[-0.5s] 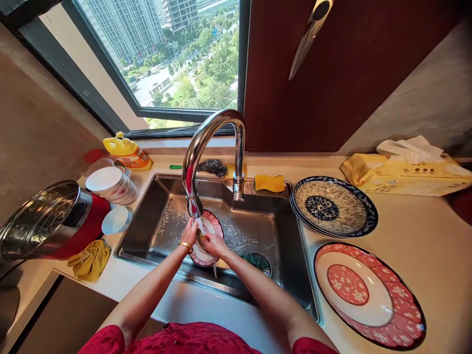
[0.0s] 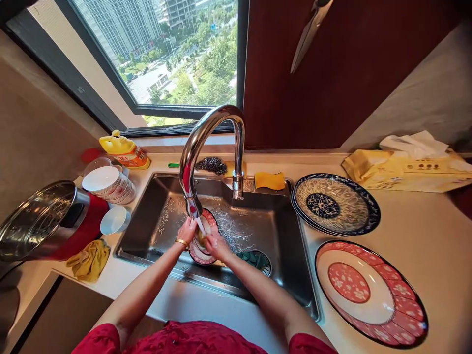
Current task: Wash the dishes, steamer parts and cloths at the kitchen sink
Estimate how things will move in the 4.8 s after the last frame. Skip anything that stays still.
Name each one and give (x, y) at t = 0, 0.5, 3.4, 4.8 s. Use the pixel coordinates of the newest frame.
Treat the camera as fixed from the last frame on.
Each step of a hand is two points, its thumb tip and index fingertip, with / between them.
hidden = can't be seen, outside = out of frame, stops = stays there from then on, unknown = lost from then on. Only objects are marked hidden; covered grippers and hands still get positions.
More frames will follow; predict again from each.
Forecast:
pink floral plate: (202, 237) (203, 237) (203, 237) (282, 260)
yellow-green scouring cloth: (203, 239) (209, 232) (208, 214) hidden
left hand: (196, 220)/(198, 220) (195, 221)/(198, 219) (206, 217)/(205, 217) (268, 266)/(266, 258)
right hand: (205, 236)/(203, 235) (212, 236)/(209, 235) (203, 224)/(199, 215) unknown

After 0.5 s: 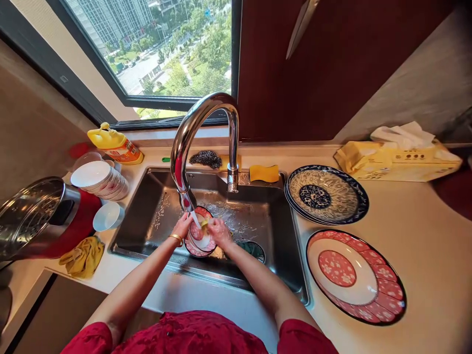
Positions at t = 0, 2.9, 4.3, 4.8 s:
pink floral plate: (199, 230) (199, 229) (275, 250) (370, 295)
yellow-green scouring cloth: (205, 225) (203, 207) hidden hidden
left hand: (191, 215)/(194, 213) (202, 210)/(201, 210) (262, 256)/(260, 248) (330, 320)/(344, 330)
right hand: (208, 229)/(205, 228) (199, 218)/(195, 209) unknown

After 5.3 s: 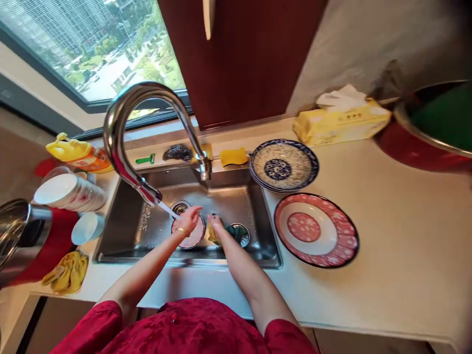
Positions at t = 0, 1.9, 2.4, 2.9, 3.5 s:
pink floral plate: (190, 230) (183, 222) (184, 218) (184, 221) (186, 212)
yellow-green scouring cloth: (212, 233) (190, 215) (190, 207) (201, 203) hidden
left hand: (198, 213)/(204, 208) (173, 211)/(173, 206) (173, 208)/(173, 204) (170, 208)/(172, 208) (173, 218)/(176, 202)
right hand: (207, 217)/(209, 218) (184, 222)/(182, 220) (183, 218)/(182, 217) (191, 214)/(190, 210) (193, 202)/(192, 203)

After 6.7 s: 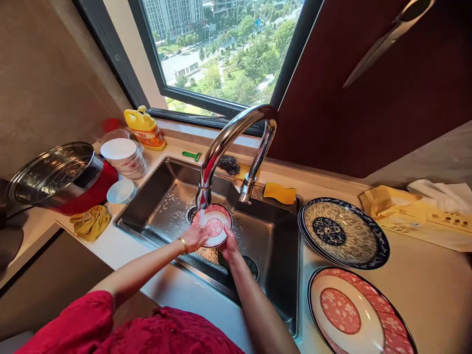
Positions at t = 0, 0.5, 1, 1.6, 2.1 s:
pink floral plate: (212, 225) (212, 219) (208, 221) (200, 238) (255, 250)
left hand: (210, 237)/(215, 231) (198, 227)/(201, 211) (189, 227)/(201, 216) (182, 230)/(199, 226) (232, 239)/(245, 230)

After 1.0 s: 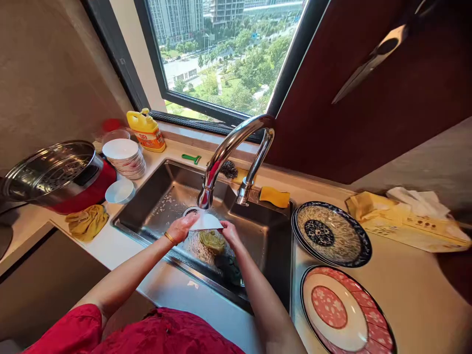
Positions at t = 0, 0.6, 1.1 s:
pink floral plate: (206, 222) (199, 238) (252, 250)
left hand: (187, 228)/(200, 217) (181, 230)/(198, 227) (231, 239)/(243, 230)

